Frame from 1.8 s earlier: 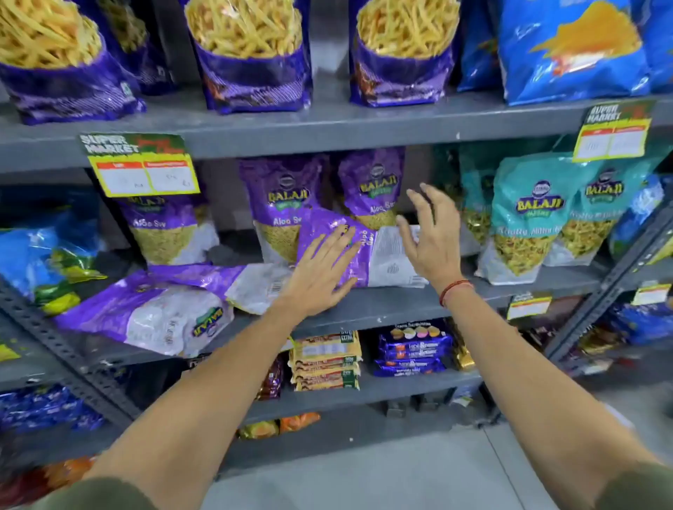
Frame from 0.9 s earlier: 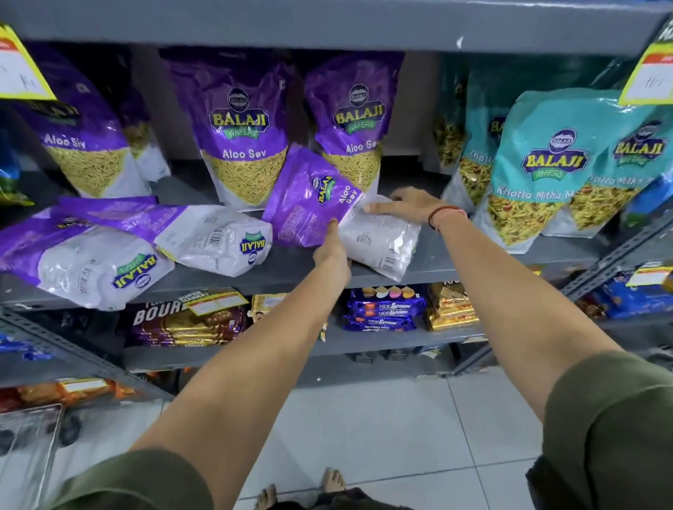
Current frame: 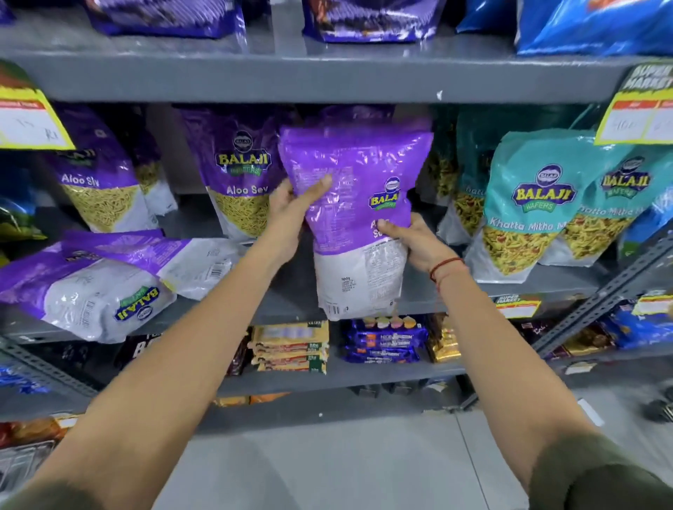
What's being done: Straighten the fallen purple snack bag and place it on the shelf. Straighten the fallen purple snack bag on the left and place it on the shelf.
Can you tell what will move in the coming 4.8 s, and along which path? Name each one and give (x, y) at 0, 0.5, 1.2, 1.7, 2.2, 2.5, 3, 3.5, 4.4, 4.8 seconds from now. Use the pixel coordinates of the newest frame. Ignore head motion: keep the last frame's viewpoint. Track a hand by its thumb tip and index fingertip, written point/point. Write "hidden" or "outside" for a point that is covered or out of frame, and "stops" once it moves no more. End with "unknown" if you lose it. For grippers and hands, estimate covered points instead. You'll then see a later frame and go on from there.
purple Aloo Sev snack bag: (355, 219) (349, 196) (344, 211) (332, 226) (371, 210) (368, 207) (368, 213) (375, 210) (378, 205) (378, 205)
purple Aloo Sev snack bag: (177, 263) (177, 263) (177, 263) (177, 263) (177, 263) (177, 263) hidden hidden (188, 264) (215, 287)
left hand: (328, 182)/(328, 176) (315, 143)/(313, 149) (375, 284)/(338, 255) (367, 287)/(353, 275) (336, 267)/(334, 250) (345, 258)/(338, 239) (327, 176)/(330, 173) (323, 151)/(328, 151) (214, 251)/(215, 269) (224, 292)/(233, 298)
right hand: (375, 228)/(373, 224) (395, 155)/(395, 156) (332, 227)/(365, 227) (378, 230)/(372, 229) (382, 235)/(378, 233) (380, 235)/(377, 230) (413, 192)/(406, 189) (436, 166)/(434, 158) (247, 240)/(253, 252) (249, 249)/(244, 276)

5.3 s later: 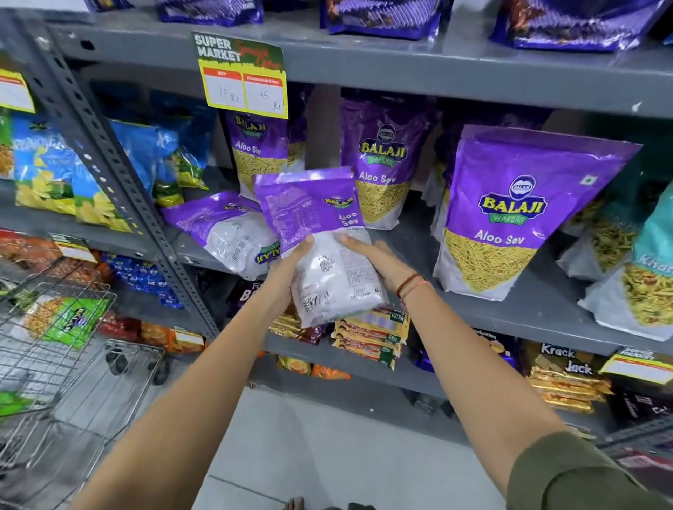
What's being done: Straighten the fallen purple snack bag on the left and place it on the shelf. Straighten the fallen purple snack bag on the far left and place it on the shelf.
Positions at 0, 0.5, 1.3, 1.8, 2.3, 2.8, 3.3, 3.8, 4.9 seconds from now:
purple Aloo Sev snack bag: (321, 244) (362, 182) (359, 196) (358, 197) (345, 202) (360, 196) (364, 203) (366, 200) (368, 189)
purple Aloo Sev snack bag: (226, 231) (226, 231) (226, 231) (226, 231) (226, 231) (226, 231) (226, 231) (226, 231) (232, 248)
left hand: (314, 237)/(320, 245) (308, 133)/(318, 139) (294, 157)/(287, 149) (384, 267)/(335, 235) (330, 255)/(322, 222) (347, 243)/(328, 218) (313, 173)/(321, 169) (298, 147)/(308, 146) (221, 234)/(230, 249)
right hand: (336, 243)/(334, 248) (367, 210)/(381, 190) (391, 179)/(399, 171) (382, 215)/(372, 220) (364, 235)/(384, 218) (362, 234)/(371, 220) (406, 186)/(402, 182) (420, 176)/(427, 171) (240, 209)/(248, 238)

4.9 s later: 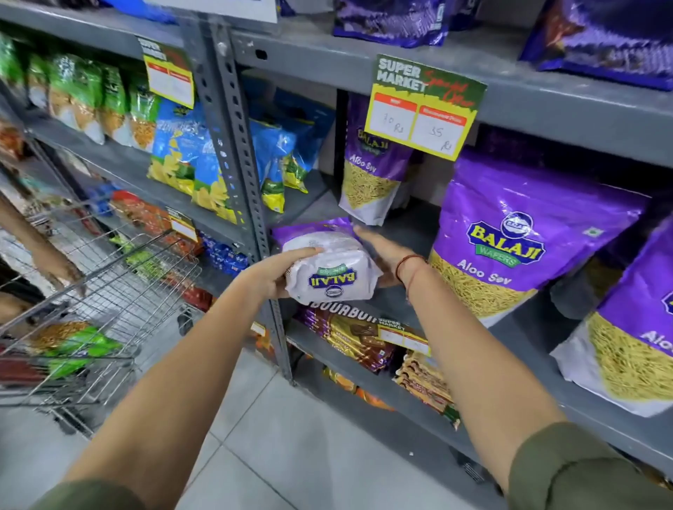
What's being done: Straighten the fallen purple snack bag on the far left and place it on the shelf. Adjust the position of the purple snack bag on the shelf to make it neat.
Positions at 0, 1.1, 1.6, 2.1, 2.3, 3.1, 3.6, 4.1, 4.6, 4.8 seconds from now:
purple Aloo Sev snack bag: (510, 242) (510, 242) (510, 242) (510, 242) (510, 242) (510, 242) (510, 242) (510, 242) (510, 242) (502, 253)
purple Aloo Sev snack bag: (326, 263) (334, 198) (336, 200) (342, 193) (339, 196) (339, 189) (334, 189) stops
left hand: (325, 252)/(326, 265) (306, 141)/(308, 143) (309, 227)/(301, 222) (359, 263)/(324, 229) (342, 251)/(324, 227) (305, 212)/(309, 218) (292, 165)/(307, 160) (300, 153)/(307, 152) (418, 262)/(406, 235) (452, 289)/(442, 254)
right hand: (348, 228)/(346, 257) (359, 173)/(368, 164) (356, 213)/(360, 206) (356, 222)/(349, 226) (355, 227)/(350, 225) (333, 234)/(353, 225) (375, 194)/(382, 183) (387, 181)/(388, 176) (477, 295)/(523, 305) (476, 300)/(515, 293)

